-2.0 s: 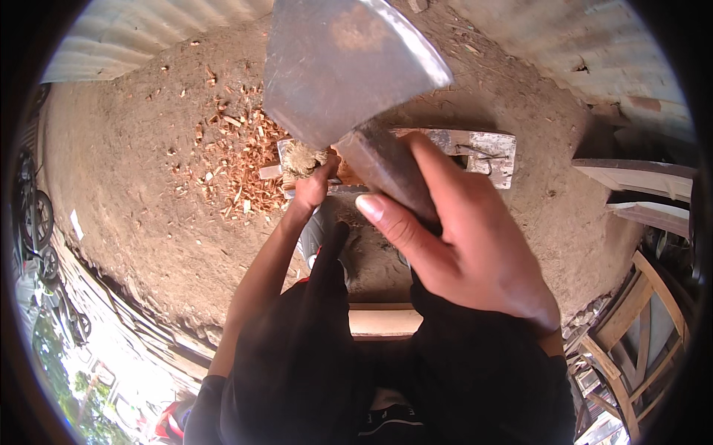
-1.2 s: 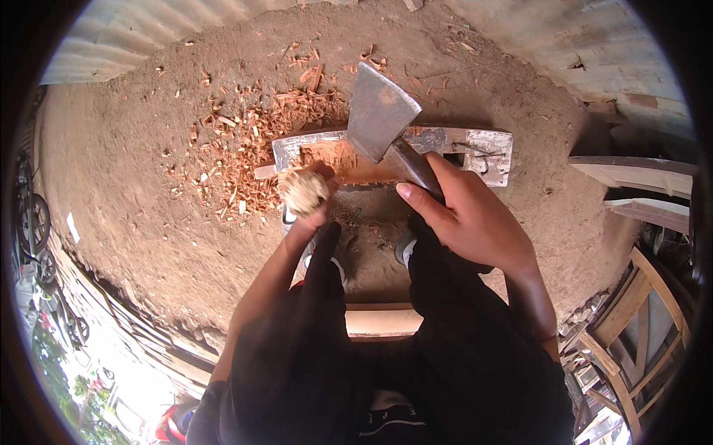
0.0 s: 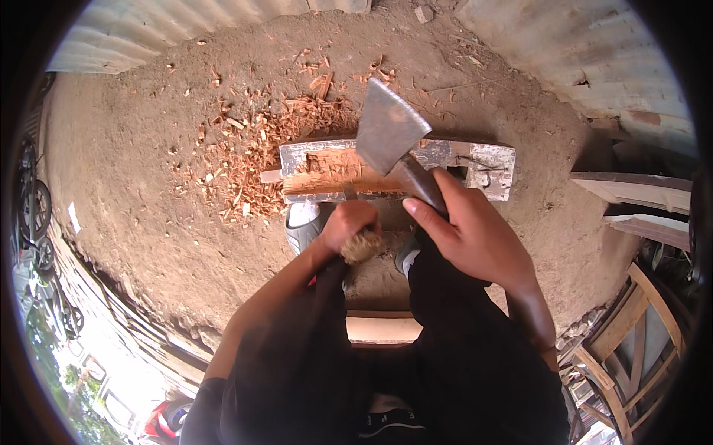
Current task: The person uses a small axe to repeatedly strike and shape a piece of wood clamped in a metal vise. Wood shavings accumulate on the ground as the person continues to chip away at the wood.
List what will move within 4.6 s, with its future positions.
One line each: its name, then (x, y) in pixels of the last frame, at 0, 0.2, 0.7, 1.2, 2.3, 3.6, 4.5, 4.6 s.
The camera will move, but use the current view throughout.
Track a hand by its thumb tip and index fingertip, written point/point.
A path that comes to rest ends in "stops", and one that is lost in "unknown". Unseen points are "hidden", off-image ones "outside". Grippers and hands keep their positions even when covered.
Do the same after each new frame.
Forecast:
small axe with dark wooden handle: (407, 161) (434, 153) (433, 143) (403, 176) (440, 169) (436, 164) (442, 171) (440, 170)
chisel with frayed wooden handle: (359, 239) (312, 170) (322, 163) (371, 233) (336, 174) (289, 178) (227, 197) (226, 197)
left hand: (379, 236)/(372, 226) (341, 177)/(345, 169) (347, 176)/(347, 165) (382, 219)/(378, 218) (356, 177)/(351, 171) (315, 178)/(308, 171) (245, 189)/(242, 186) (244, 192)/(242, 188)
right hand: (414, 205)/(429, 191) (435, 196)/(446, 195) (430, 202)/(437, 184) (410, 212)/(421, 200) (425, 186)/(426, 180) (431, 183)/(433, 181) stops

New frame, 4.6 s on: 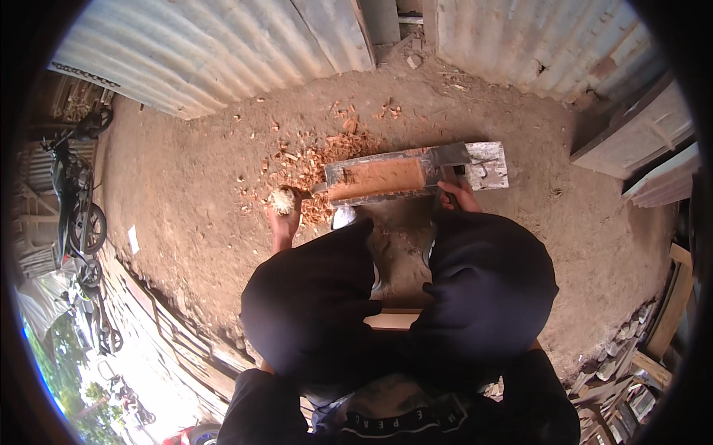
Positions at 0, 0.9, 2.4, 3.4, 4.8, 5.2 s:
chisel with frayed wooden handle: (287, 198) (312, 196) (326, 192) (283, 206) (295, 188) (332, 184)
left hand: (301, 195)/(300, 192) (328, 194)/(322, 191) (339, 190)/(333, 186) (300, 198)/(299, 197) (309, 180)/(306, 174) (347, 183)/(346, 178)
right hand: (440, 182)/(443, 183) (444, 181)/(447, 184) (444, 180)/(446, 181) (449, 180)/(445, 181) stops

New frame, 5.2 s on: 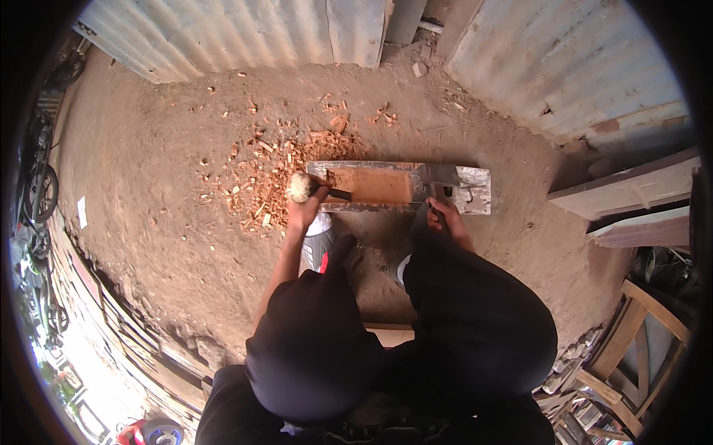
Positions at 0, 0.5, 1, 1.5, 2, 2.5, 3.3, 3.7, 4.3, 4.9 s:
small axe with dark wooden handle: (439, 190) (436, 182) (427, 175) (428, 174) (436, 174) (496, 171) (462, 173) (467, 166) stops
chisel with frayed wooden handle: (309, 188) (326, 184) (303, 199) (380, 167) (409, 176) (404, 189) stops
left hand: (326, 189)/(325, 184) (340, 183)/(338, 177) (296, 203)/(296, 191) (396, 172)/(397, 168) (423, 185)/(422, 180) stops
right hand: (433, 201)/(429, 204) (427, 198)/(428, 196) (419, 192)/(416, 190) (423, 188)/(419, 188) (434, 190)/(428, 187) (477, 192)/(478, 183) (456, 200)/(459, 191) stops

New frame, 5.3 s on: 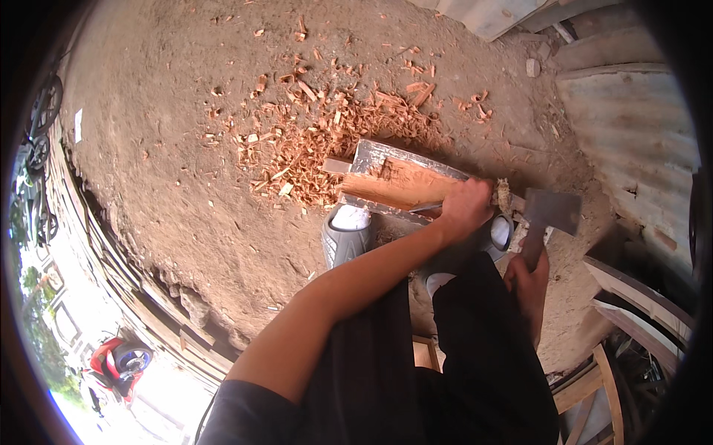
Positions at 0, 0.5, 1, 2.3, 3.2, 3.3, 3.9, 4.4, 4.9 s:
small axe with dark wooden handle: (539, 229) (545, 219) (527, 222) (526, 242) (553, 244) (559, 249) (531, 248) (515, 241) (530, 241)
chisel with frayed wooden handle: (463, 201) (459, 199) (458, 198) (456, 237) (456, 215) (457, 216) (454, 210) (447, 210) (443, 210)
left hand: (484, 205)/(482, 196) (482, 202)/(479, 192) (480, 199)/(478, 189) (473, 247)/(481, 232) (475, 234)/(486, 208) (478, 233)/(485, 209) (477, 225)/(483, 203) (465, 225)/(479, 202) (464, 229)/(477, 203)
right hand: (515, 254)/(521, 242) (538, 240)/(531, 242) (528, 240)/(521, 244) (527, 259)/(515, 260) (553, 262)/(538, 259) (542, 267)/(536, 261) (497, 269)/(510, 251) (495, 264)/(508, 246) (505, 265)/(516, 250)

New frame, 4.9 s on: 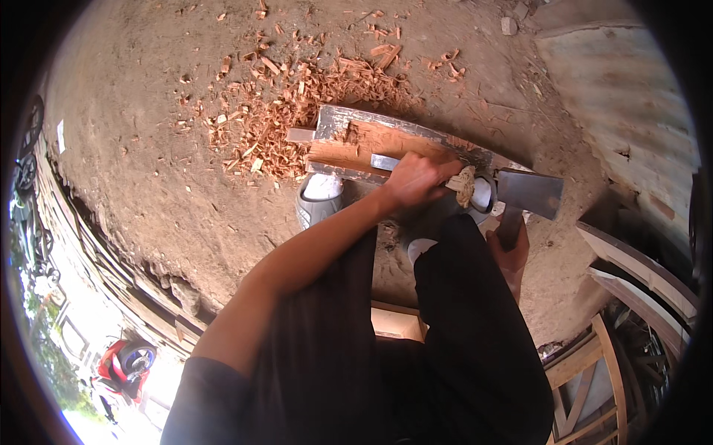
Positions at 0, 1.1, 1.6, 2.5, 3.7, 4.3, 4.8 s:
small axe with dark wooden handle: (519, 207) (529, 209) (567, 239) (514, 218) (507, 220) (502, 210) (517, 214)
right hand: (493, 232)/(504, 216) (505, 224)/(508, 214) (520, 239)/(528, 231) (500, 224)/(499, 219) (500, 225)/(491, 230) (489, 218)/(485, 235) (495, 215)/(485, 231)

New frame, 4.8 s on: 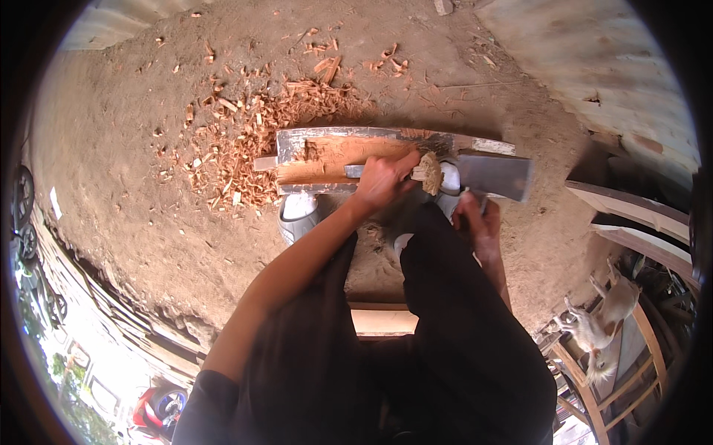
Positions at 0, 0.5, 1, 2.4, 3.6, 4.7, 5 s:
small axe with dark wooden handle: (487, 189) (486, 190) (463, 187) (469, 190) (468, 186) (492, 182) (490, 176)
left hand: (415, 185)/(417, 156) (400, 183)/(414, 149) (401, 183)/(412, 147) (419, 179)/(416, 158) (417, 181)/(413, 161) stops
right hand: (464, 196)/(460, 213) (467, 200)/(463, 216) (454, 202)/(452, 220) (456, 197)/(455, 212) (454, 191)/(453, 206) (471, 190)/(469, 201) (476, 186)/(470, 191)

